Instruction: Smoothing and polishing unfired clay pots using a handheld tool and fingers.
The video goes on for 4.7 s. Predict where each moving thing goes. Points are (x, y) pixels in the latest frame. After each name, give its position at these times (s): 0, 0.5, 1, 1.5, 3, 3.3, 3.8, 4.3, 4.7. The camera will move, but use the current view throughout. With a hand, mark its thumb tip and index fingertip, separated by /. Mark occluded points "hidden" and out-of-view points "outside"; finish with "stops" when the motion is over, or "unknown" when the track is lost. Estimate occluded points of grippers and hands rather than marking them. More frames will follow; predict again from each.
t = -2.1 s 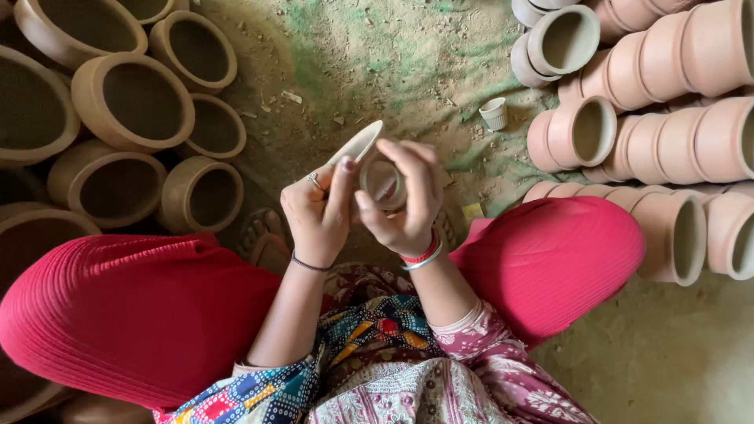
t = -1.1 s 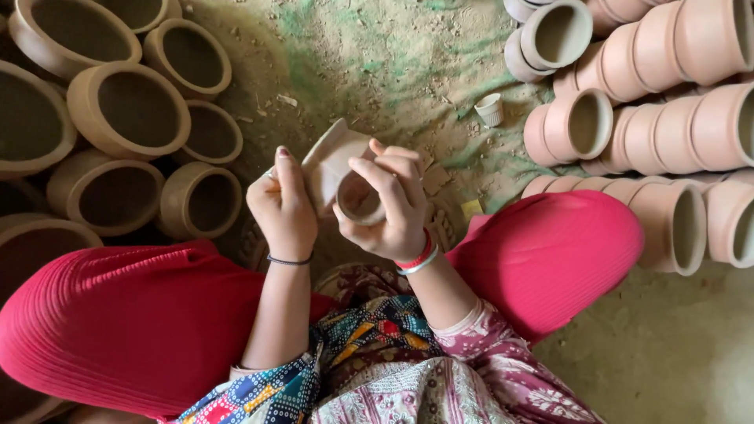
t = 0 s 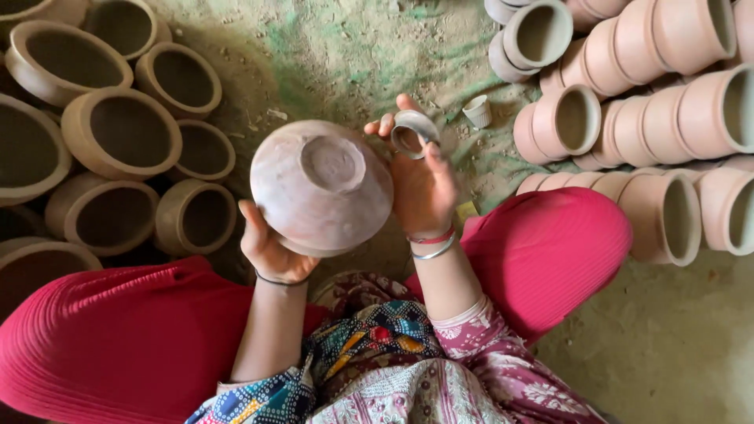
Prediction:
unfired clay pot: (320, 188) (314, 190) (333, 208) (323, 194) (328, 206) (332, 199) (331, 206) (325, 198) (323, 199)
metal ring scraping tool: (413, 134) (398, 155) (387, 183) (382, 184) (397, 191) (381, 193) (396, 189) (391, 188) (380, 180)
left hand: (241, 207)/(299, 165) (302, 252)/(306, 176) (279, 237)/(309, 184) (327, 248)/(316, 172) (296, 255)/(316, 179) (355, 257)/(345, 188) (306, 258)/(322, 178) (367, 256)/(369, 221) (371, 248)/(365, 217)
right hand: (436, 149)/(402, 104) (406, 178)/(386, 118) (388, 203)/(359, 163) (378, 202)/(359, 164) (383, 204)/(376, 177) (365, 203)/(359, 179) (382, 199)/(377, 174) (374, 196)/(373, 175) (370, 180)/(363, 176)

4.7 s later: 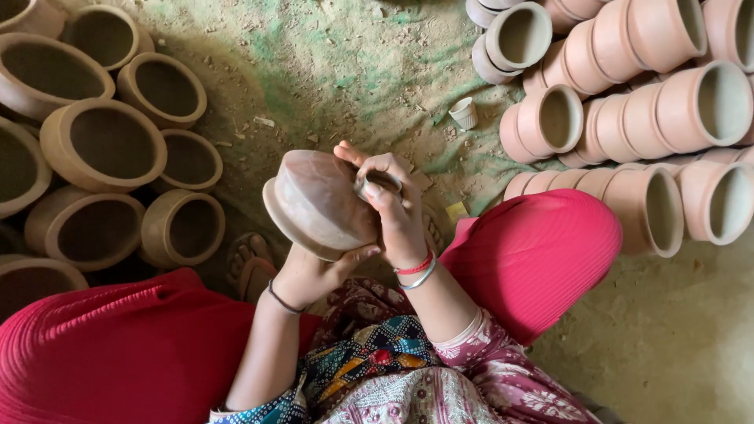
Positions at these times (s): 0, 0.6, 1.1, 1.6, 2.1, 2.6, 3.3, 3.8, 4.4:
unfired clay pot: (320, 204) (331, 212) (321, 200) (335, 210) (324, 201) (320, 205) (314, 189) (290, 178) (304, 187)
metal ring scraping tool: (379, 185) (404, 174) (398, 196) (380, 184) (399, 175) (392, 197) (420, 153) (345, 186) (354, 152)
left hand: (369, 253)/(362, 222) (290, 263)/(318, 193) (322, 260)/(328, 195) (379, 264)/(378, 235) (274, 231)/(312, 177) (337, 253)/(345, 210) (256, 205)/(278, 186) (220, 184)/(246, 158) (247, 182)/(274, 170)
right hand: (369, 186)/(362, 181) (396, 170)/(390, 156) (378, 204)/(379, 178) (366, 179)/(358, 170) (388, 171)/(384, 156) (377, 201)/(374, 183) (418, 153)/(413, 135) (333, 216)/(350, 158) (345, 172)/(358, 122)

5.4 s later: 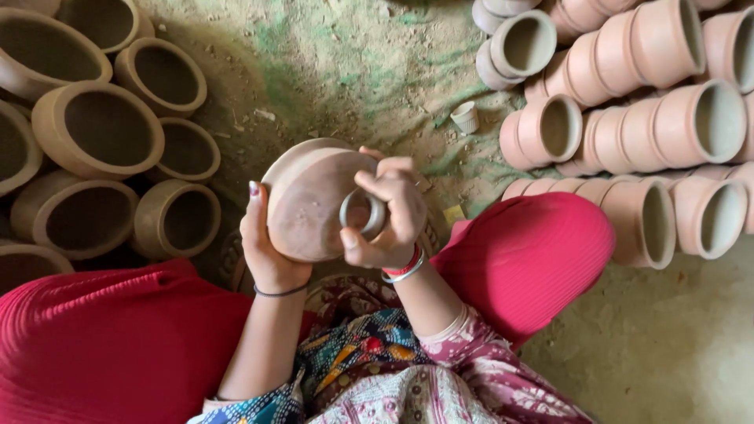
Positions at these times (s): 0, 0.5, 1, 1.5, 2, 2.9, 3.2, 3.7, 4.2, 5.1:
unfired clay pot: (320, 199) (316, 192) (300, 182) (241, 160) (275, 164) (293, 172) (307, 176) (294, 174) (317, 190) (282, 170)
metal ring scraping tool: (362, 213) (329, 224) (317, 214) (333, 212) (296, 232) (315, 248) (308, 241) (332, 225) (373, 164) (369, 170)
left hand: (247, 188)/(292, 168) (258, 184)/(288, 185) (250, 192)/(285, 220) (153, 194)/(189, 146) (197, 183)/(239, 147) (215, 176)/(262, 156) (239, 176)/(287, 172) (222, 186)/(265, 156) (245, 190)/(271, 166) (217, 200)/(240, 161)
right hand: (343, 229)/(361, 179) (304, 229)/(332, 189) (293, 223)/(319, 182) (326, 239)/(349, 174) (275, 245)/(298, 205) (295, 255)/(316, 215) (292, 242)/(313, 205) (310, 249)/(332, 191) (387, 167)/(376, 136) (385, 174)/(370, 144)

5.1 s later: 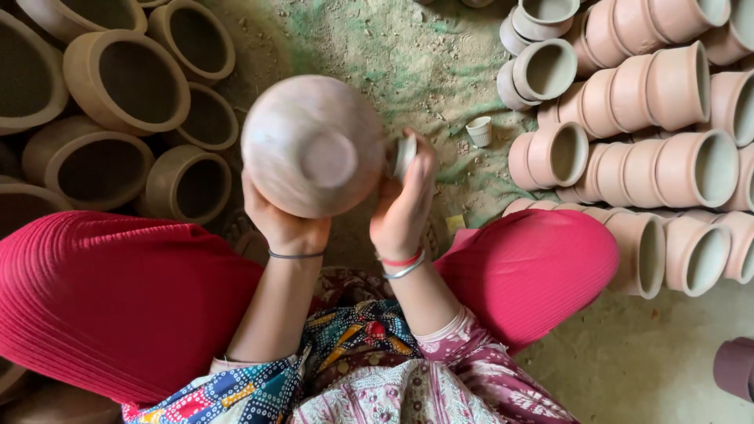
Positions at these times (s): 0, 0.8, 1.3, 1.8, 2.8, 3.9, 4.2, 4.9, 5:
unfired clay pot: (313, 146) (339, 163) (321, 170) (306, 159) (344, 189) (338, 189) (339, 191) (341, 199) (326, 193)
metal ring scraping tool: (403, 157) (369, 155) (372, 153) (331, 199) (377, 193) (365, 208) (373, 194) (385, 171) (358, 197)
left hand: (246, 164)/(273, 131) (327, 145)/(340, 159) (334, 177)/(348, 197) (278, 150)/(311, 166) (309, 182)/(334, 206) (296, 184)/(329, 202) (310, 191)/(334, 217) (314, 196)/(331, 229) (292, 184)/(320, 201)
right hand: (421, 161)/(405, 133) (376, 160)/(371, 127) (382, 147)/(376, 146) (314, 203)/(339, 174) (360, 196)/(386, 164) (345, 220)/(381, 176) (364, 181)/(377, 165) (376, 160)/(382, 167) (347, 187)/(369, 169)

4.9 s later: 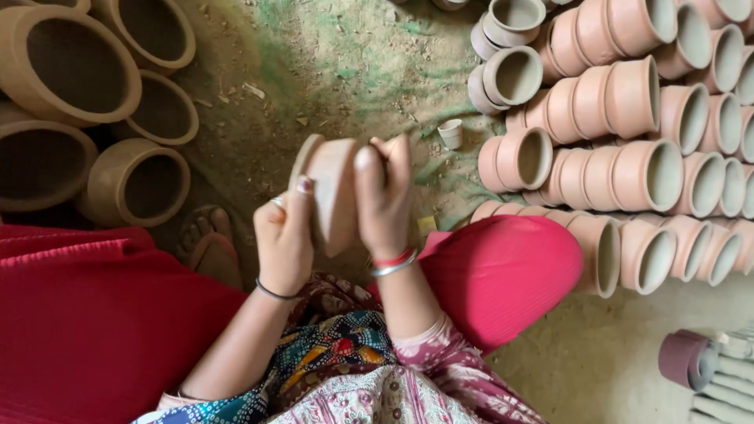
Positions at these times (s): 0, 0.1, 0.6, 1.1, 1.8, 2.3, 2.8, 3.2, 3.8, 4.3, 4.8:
unfired clay pot: (329, 193) (313, 186) (304, 172) (347, 197) (303, 164) (309, 172) (322, 171) (330, 182) (352, 192) (335, 181) (304, 186)
metal ring scraping tool: (375, 167) (348, 192) (340, 235) (379, 189) (320, 224) (379, 184) (355, 198) (370, 184) (396, 149) (373, 200) (354, 214)
left hand: (301, 189)/(317, 223) (279, 175)/(307, 195) (237, 167)/(274, 145) (297, 187)/(320, 210) (253, 151)/(289, 153) (264, 153)/(292, 167) (317, 185)/(322, 210) (330, 188)/(329, 215) (352, 192)/(350, 211) (278, 172)/(335, 177) (238, 178)/(324, 165)
right hand: (367, 155)/(372, 163) (338, 181)/(360, 164) (317, 249)/(345, 204) (361, 201)/(393, 158) (296, 236)/(330, 188) (364, 189)/(391, 151) (331, 206)/(349, 176) (356, 177)/(359, 161) (407, 150)/(394, 141) (353, 218)/(358, 190) (332, 228)/(343, 196)

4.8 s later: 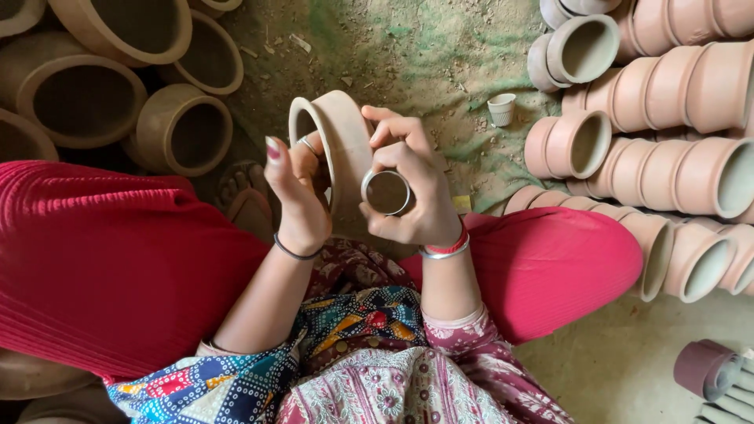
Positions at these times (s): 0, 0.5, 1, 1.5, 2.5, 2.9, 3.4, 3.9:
unfired clay pot: (333, 155) (393, 167) (378, 169) (353, 156) (340, 156) (327, 141) (266, 165) outside
metal ring scraping tool: (386, 192) (409, 171) (432, 150) (412, 170) (424, 170) (370, 203) (411, 114) (369, 85)
left hand: (264, 142)/(354, 134) (422, 206)/(411, 217) (368, 152)/(378, 181) (374, 201)/(353, 202) (253, 126)/(349, 141) (221, 152)/(335, 154) (352, 226)/(319, 186) outside
right hand: (361, 205)/(377, 172) (415, 117)/(398, 103) (431, 147)/(424, 125) (385, 177)/(399, 154) (416, 170)/(416, 140) (339, 212)/(369, 170) (406, 123)/(408, 100) (378, 81)/(363, 75)

